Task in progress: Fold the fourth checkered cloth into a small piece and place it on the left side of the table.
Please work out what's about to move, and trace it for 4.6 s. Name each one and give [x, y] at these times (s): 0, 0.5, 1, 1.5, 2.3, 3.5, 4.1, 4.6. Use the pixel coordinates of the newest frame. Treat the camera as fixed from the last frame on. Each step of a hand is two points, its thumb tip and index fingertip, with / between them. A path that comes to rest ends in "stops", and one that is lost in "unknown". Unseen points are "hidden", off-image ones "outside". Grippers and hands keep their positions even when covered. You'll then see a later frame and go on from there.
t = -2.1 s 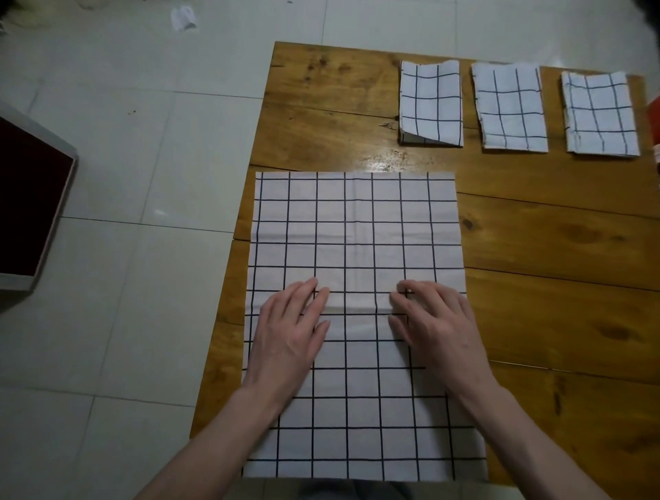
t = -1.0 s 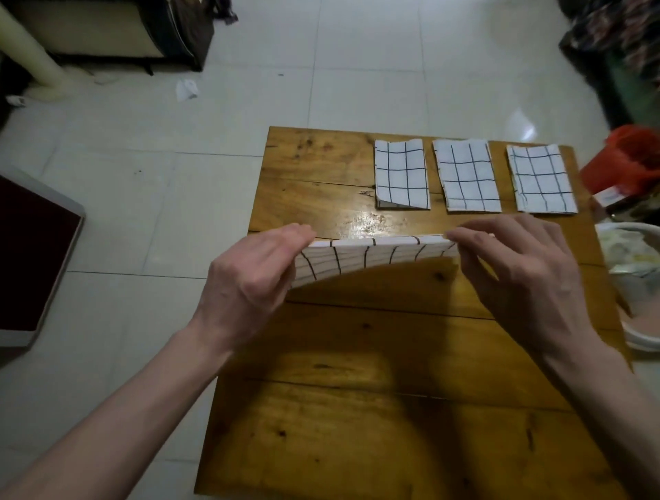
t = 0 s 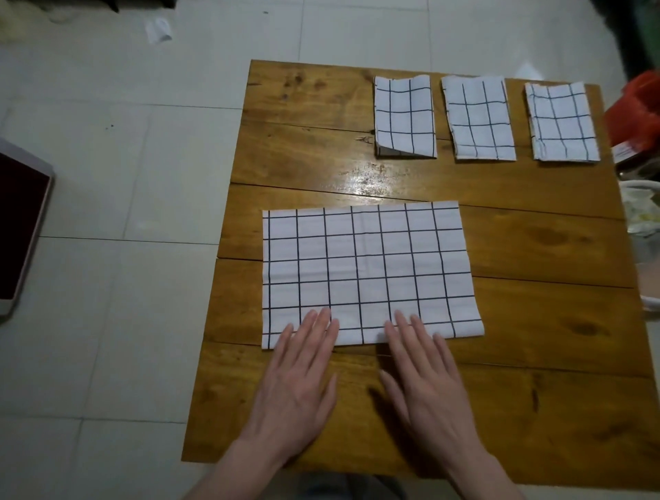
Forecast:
white checkered cloth: [368, 272] [366, 275] [362, 276] [362, 276] [362, 273] [347, 281] [325, 282] [324, 282]
left hand: [336, 375]/[333, 321] [349, 384]/[327, 331] [328, 383]/[300, 331] [330, 380]/[302, 330] [378, 370]/[364, 320] [348, 369]/[324, 319] [303, 374]/[267, 319] [288, 379]/[280, 328]
right hand: [380, 370]/[392, 322] [352, 385]/[366, 331] [433, 366]/[462, 323] [441, 360]/[464, 320] [448, 316]/[478, 311] [386, 328]/[388, 293] [291, 343]/[286, 310] [281, 354]/[289, 306]

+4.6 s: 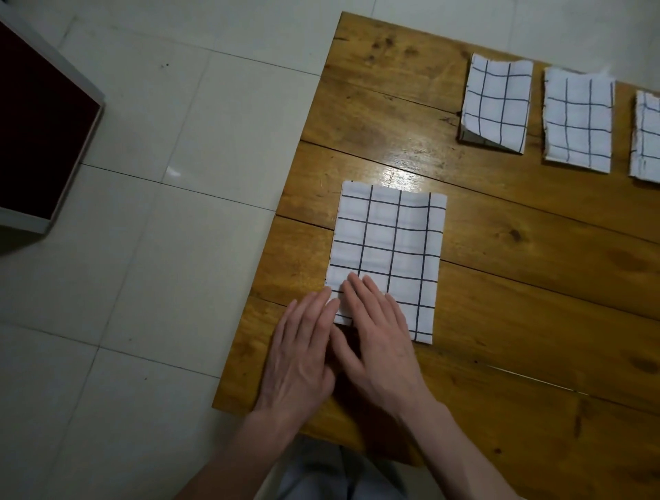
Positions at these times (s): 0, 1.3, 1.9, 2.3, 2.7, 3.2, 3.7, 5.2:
white checkered cloth: [386, 261] [413, 271] [415, 271] [415, 272] [413, 272] [412, 271] [417, 275] [438, 294]
left hand: [327, 351]/[331, 298] [370, 336]/[367, 291] [373, 365]/[363, 309] [372, 363]/[355, 310] [374, 365]/[355, 310] [373, 364]/[356, 311] [411, 359]/[409, 313] [405, 337]/[392, 293]
right hand: [332, 325]/[345, 278] [399, 347]/[413, 303] [370, 368]/[382, 317] [382, 372]/[395, 317] [446, 365]/[468, 318] [453, 360]/[473, 317] [476, 340]/[502, 317] [488, 329]/[481, 320]

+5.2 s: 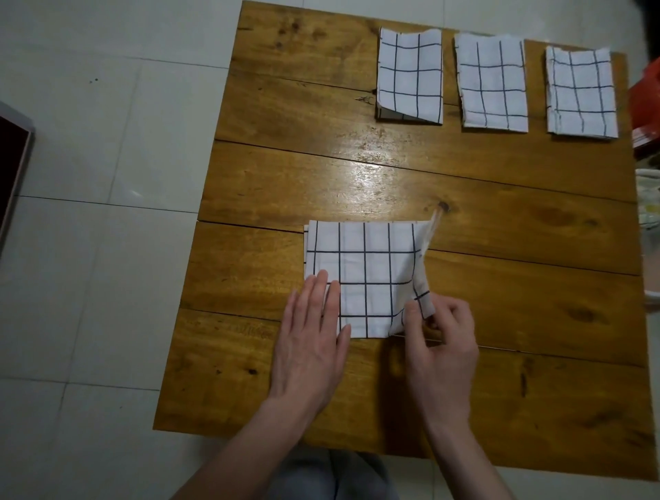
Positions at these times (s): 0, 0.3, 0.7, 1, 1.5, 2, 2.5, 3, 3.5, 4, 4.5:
white checkered cloth: [368, 276] [352, 269] [335, 273] [333, 277] [329, 282] [328, 261] [336, 257] stops
left hand: [344, 325]/[328, 282] [335, 322]/[319, 277] [300, 323]/[296, 281] [296, 331]/[303, 293] [312, 332]/[305, 295] [331, 346]/[330, 309] [311, 335]/[314, 291] [320, 350]/[306, 300] [332, 345]/[304, 299] [323, 344]/[301, 299] [320, 339]/[304, 298]
right hand: [414, 304]/[410, 296] [364, 322]/[367, 285] [336, 330]/[330, 294] [321, 349]/[322, 306] [363, 298]/[351, 262] [358, 298]/[358, 266] [364, 320]/[354, 277] [320, 344]/[323, 296] [342, 342]/[345, 290] [370, 322]/[379, 275] [370, 310]/[377, 278]

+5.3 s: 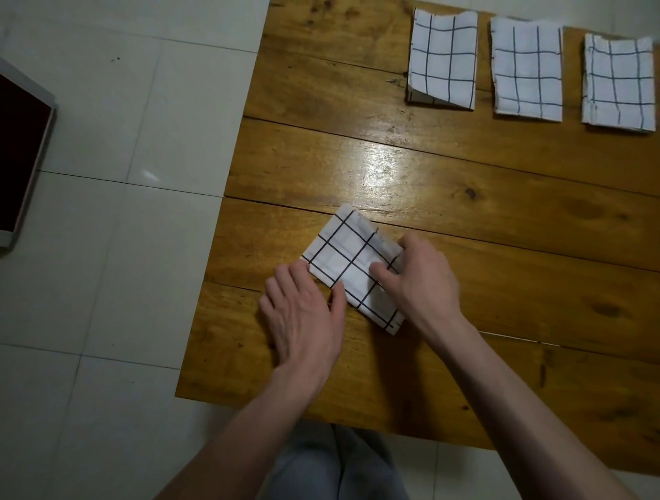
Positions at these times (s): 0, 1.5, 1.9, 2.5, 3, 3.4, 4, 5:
white checkered cloth: [359, 266] hidden hidden hidden hidden hidden outside outside
left hand: [337, 282]/[306, 275] [87, 233]/[150, 261] unknown

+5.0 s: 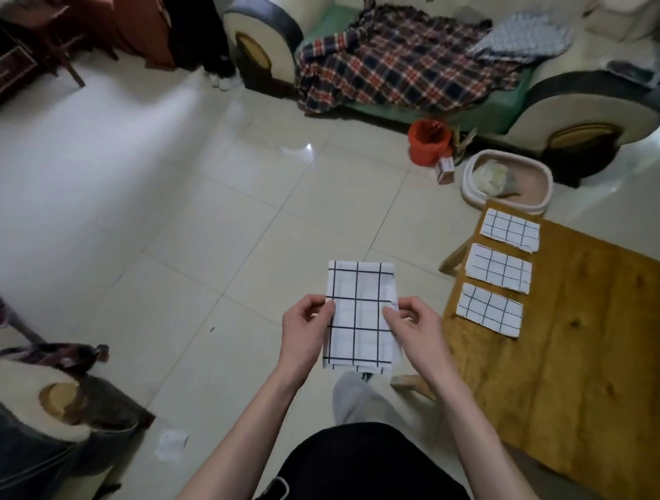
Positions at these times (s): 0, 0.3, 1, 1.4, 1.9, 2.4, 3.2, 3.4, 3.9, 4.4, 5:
white checkered cloth: [360, 315] [376, 266] [462, 240] [490, 272] [514, 341] [474, 367] [466, 374] stops
left hand: [329, 304]/[334, 308] [349, 254]/[354, 254] [446, 215]/[458, 214] [489, 242]/[497, 242] [527, 309]/[538, 313] [485, 344]/[489, 346] [478, 355]/[482, 357] [481, 345]/[485, 347] [540, 293]/[554, 297] [581, 211]/[607, 204] [562, 118]/[591, 112]
right hand: [386, 306]/[388, 309] [402, 259]/[405, 261] [480, 251]/[488, 245] [498, 286]/[507, 287] [507, 358]/[509, 358] [472, 381]/[471, 382] [467, 389]/[467, 394] [468, 390]/[475, 407] [539, 342]/[566, 373] [582, 266]/[630, 312] [574, 132]/[603, 171]

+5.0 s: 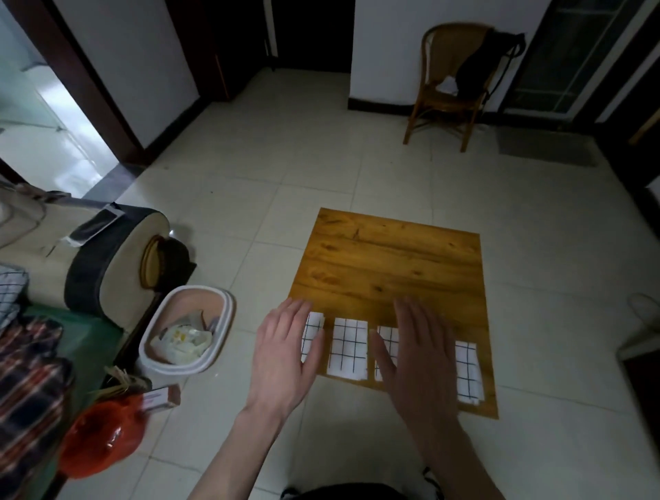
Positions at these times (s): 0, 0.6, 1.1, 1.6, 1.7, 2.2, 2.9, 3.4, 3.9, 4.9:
left hand: [318, 331]/[309, 303] [279, 312]/[273, 289] [287, 294]/[284, 273] [285, 314]/[284, 300] [287, 322]/[286, 309] [293, 339]/[294, 321] [295, 337]/[297, 317] [308, 333]/[311, 315] [344, 358]/[344, 335] [349, 354]/[348, 335]
right hand: [375, 330]/[402, 305] [324, 306]/[351, 284] [307, 293]/[328, 278] [301, 313]/[317, 300] [301, 320]/[315, 306] [299, 346]/[308, 329] [298, 343]/[308, 327] [315, 337]/[326, 323] [352, 357]/[357, 341] [353, 354]/[357, 338]

